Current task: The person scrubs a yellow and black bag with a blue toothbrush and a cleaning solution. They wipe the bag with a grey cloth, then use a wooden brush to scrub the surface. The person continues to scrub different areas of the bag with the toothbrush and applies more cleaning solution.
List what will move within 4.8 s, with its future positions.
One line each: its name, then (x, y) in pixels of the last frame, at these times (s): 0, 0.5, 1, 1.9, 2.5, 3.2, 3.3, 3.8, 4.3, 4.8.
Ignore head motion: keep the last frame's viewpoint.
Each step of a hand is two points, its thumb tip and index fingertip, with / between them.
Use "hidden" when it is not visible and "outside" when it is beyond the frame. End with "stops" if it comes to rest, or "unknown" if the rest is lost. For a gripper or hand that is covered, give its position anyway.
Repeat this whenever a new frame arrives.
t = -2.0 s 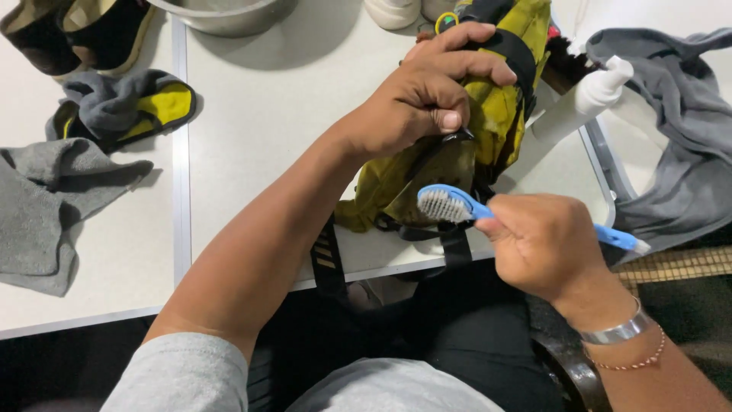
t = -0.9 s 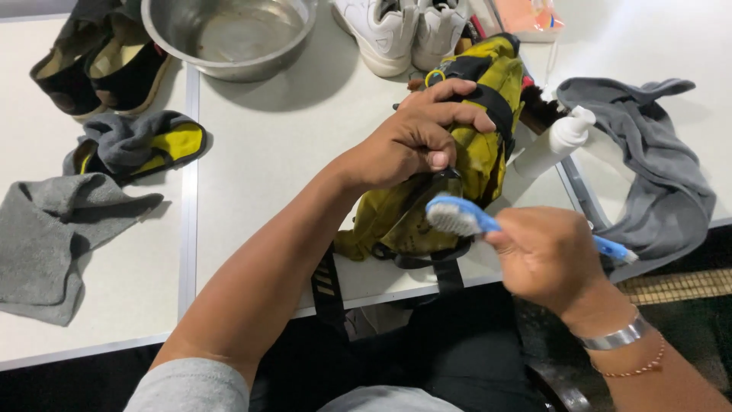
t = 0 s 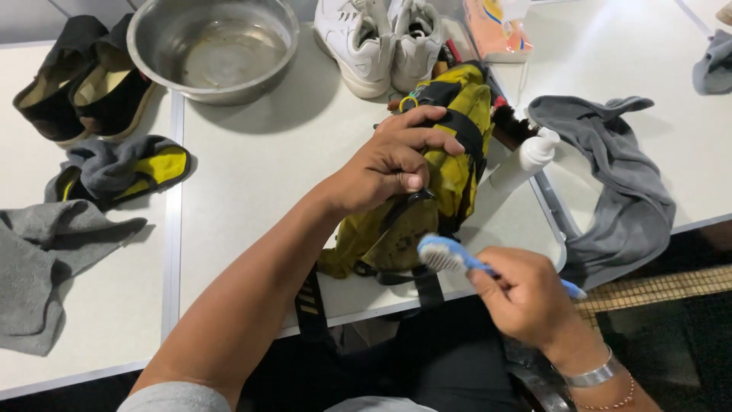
blue toothbrush-style brush: (492, 270) (521, 240) (494, 162) (494, 162) (494, 162) (494, 162) (494, 162) (494, 162) hidden hidden
smooth grey cloth: (618, 189) (618, 189) (618, 189) (650, 250) (436, 278) (434, 265) (427, 267) (450, 302) (426, 367) (447, 346)
left hand: (428, 183)/(415, 197) (423, 184)/(416, 193) (422, 187)/(417, 198) (416, 180)/(420, 195) (419, 182)/(420, 194) (420, 182)/(414, 196) (419, 184)/(418, 198) (420, 193)/(431, 193) (446, 228)/(431, 196) (423, 204)/(399, 222)
right hand: (470, 271)/(494, 294) (479, 224)/(480, 203) (519, 203)/(506, 186) (604, 243)/(612, 207) (414, 330)/(406, 334) (381, 308)/(390, 313) (384, 304)/(384, 261) (437, 342)/(432, 317) (439, 377)/(429, 344) (477, 332)/(463, 319)

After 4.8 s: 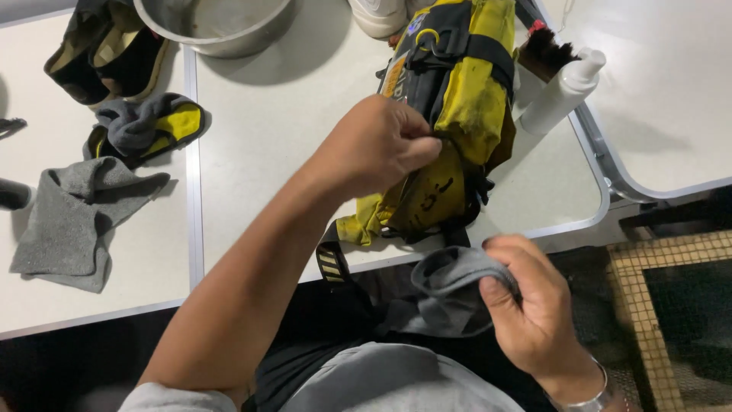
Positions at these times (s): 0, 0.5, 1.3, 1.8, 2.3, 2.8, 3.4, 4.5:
yellow and black bag: (448, 112) (447, 106) (432, 102) (432, 99) (446, 90) (453, 101) (436, 104) (427, 108)
smooth grey cloth: (452, 292) (466, 238) (398, 223) (378, 257) outside (672, 97) stops
left hand: (435, 145)/(405, 165) (430, 132)/(401, 147) (438, 138)/(413, 152) (431, 139)/(412, 156) (432, 179)/(427, 172) (417, 200)/(413, 188) (408, 221)/(408, 192) (390, 226)/(418, 179)
right hand: (488, 279)/(476, 268) (528, 193)/(507, 184) (413, 169)/(444, 205) (390, 250)/(406, 259) outside (531, 156)/(535, 143) (484, 145)/(488, 125) (469, 290)/(471, 237)

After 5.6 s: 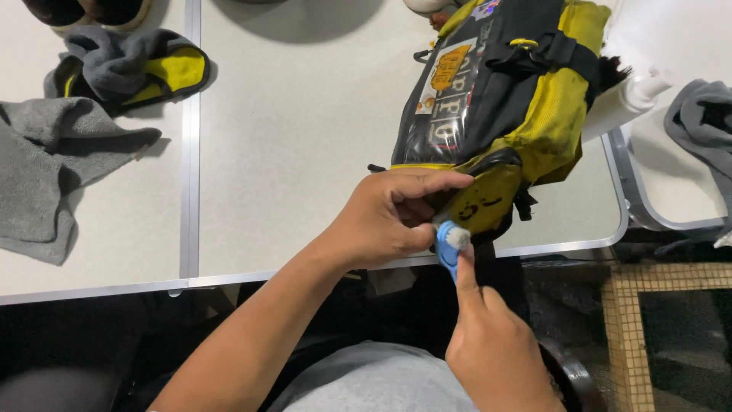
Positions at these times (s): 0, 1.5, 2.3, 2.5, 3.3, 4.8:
yellow and black bag: (494, 109) (505, 113) (504, 115) (504, 121) (497, 124) (503, 122)
blue toothbrush-style brush: (455, 265) (460, 245) (535, 321) (563, 297) (505, 249) (529, 228)
right hand: (465, 313)/(460, 251) (474, 291)/(470, 226) (528, 320)/(515, 295) (547, 303)/(541, 280) (501, 252)/(494, 258) (530, 225)/(513, 227)

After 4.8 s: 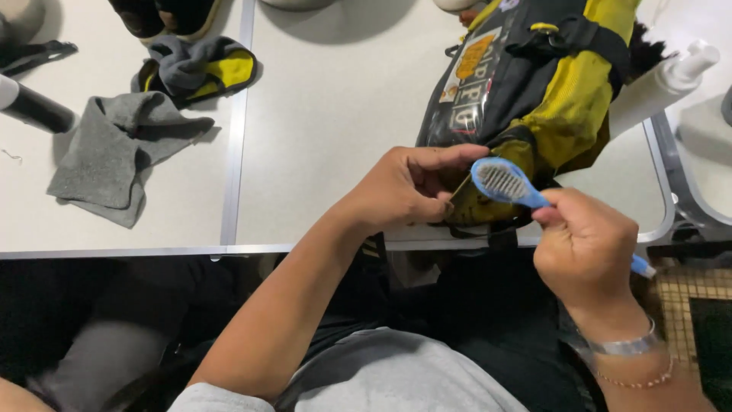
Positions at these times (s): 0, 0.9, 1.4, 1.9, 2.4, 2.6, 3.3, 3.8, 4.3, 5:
yellow and black bag: (519, 101) (516, 110) (527, 100) (532, 84) outside outside (485, 46) (456, 5) outside outside
blue toothbrush-style brush: (549, 211) (537, 225) (545, 246) (622, 185) outside outside (584, 18) (569, 159) (547, 105) (535, 72)
left hand: (454, 205)/(487, 157) (453, 204)/(488, 160) (464, 215)/(486, 158) (474, 200)/(467, 192) outside outside outside outside outside outside
right hand: (551, 207)/(532, 210) (532, 209)/(519, 213) (524, 242)/(515, 255) (557, 214)/(577, 182) (617, 29)/(632, 40) (590, 55)/(622, 40) (550, 89)/(593, 96) (572, 167)/(570, 173) (521, 141)/(544, 99) (507, 128)/(528, 81)

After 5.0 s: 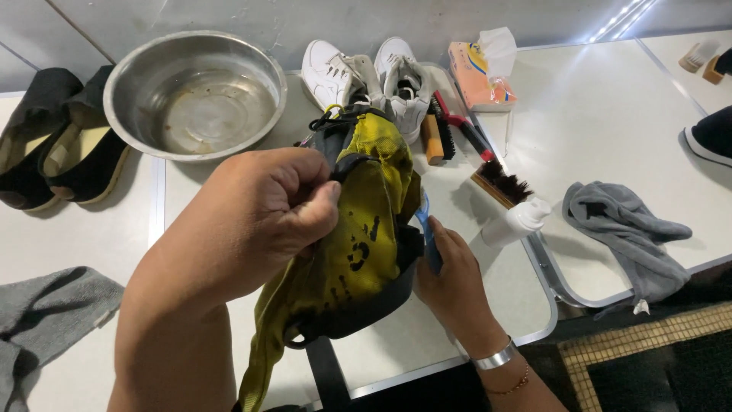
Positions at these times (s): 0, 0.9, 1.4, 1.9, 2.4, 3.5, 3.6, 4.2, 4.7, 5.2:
yellow and black bag: (345, 235) (344, 236) (344, 239) (333, 242) (335, 237) (346, 220) (347, 221) (333, 229) (326, 235) (327, 232)
blue toothbrush-style brush: (431, 246) (431, 304) stops
white pump bottle: (515, 223) (517, 223) (491, 278) (420, 284) (534, 238) (457, 180) stops
wooden block brush with black bristles: (437, 138) (437, 138) (437, 138) (437, 138) (437, 138) (437, 138) (437, 138) (446, 116) (455, 96) (467, 267)
left hand: (331, 195)/(301, 224) (359, 174)/(335, 194) (367, 174)/(340, 197) (366, 172)/(339, 197) (354, 182)/(325, 205) (334, 180)/(340, 139) (340, 181)/(348, 139) (337, 176)/(363, 143) stops
right hand: (419, 260)/(428, 217) (484, 226)/(559, 200) (464, 308)/(528, 210) (408, 307)/(390, 232) (519, 241)/(595, 138) (503, 143)/(526, 99) (482, 116)/(485, 95) (422, 133)/(433, 143) (486, 103)/(471, 109) (495, 319)/(475, 246)

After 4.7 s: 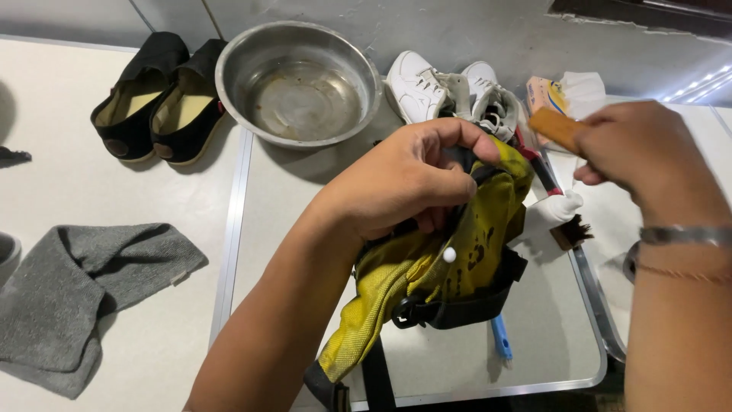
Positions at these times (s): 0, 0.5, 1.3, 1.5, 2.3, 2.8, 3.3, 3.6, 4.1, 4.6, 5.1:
yellow and black bag: (440, 240) (441, 238) (448, 245) (448, 245) (430, 255) (437, 254) (434, 256) (432, 257) (431, 258) (431, 253) (432, 261)
wooden block brush with black bristles: (560, 130) (579, 305) (540, 280) (536, 287) (483, 314) (528, 259) (528, 265) (518, 274) (509, 290) (507, 269) (487, 297)
left hand: (471, 188)/(493, 162) (471, 184)/(492, 162) (479, 190)/(501, 169) (477, 194)/(500, 170) (484, 202)/(506, 178) (483, 206)/(508, 182) (487, 204)/(511, 180) (489, 206)/(511, 181) (487, 210)/(513, 186) (490, 206)/(510, 184) (491, 215)/(514, 193)
right hand: (590, 142)/(566, 145) (601, 355)/(573, 280) (528, 288)/(539, 238) (489, 304)/(536, 237) (444, 369)/(506, 277) (497, 304)/(558, 217) (494, 306)/(549, 229) (485, 318)/(538, 240) (476, 346)/(526, 260) (474, 325)/(525, 249) (448, 359)/(498, 276)

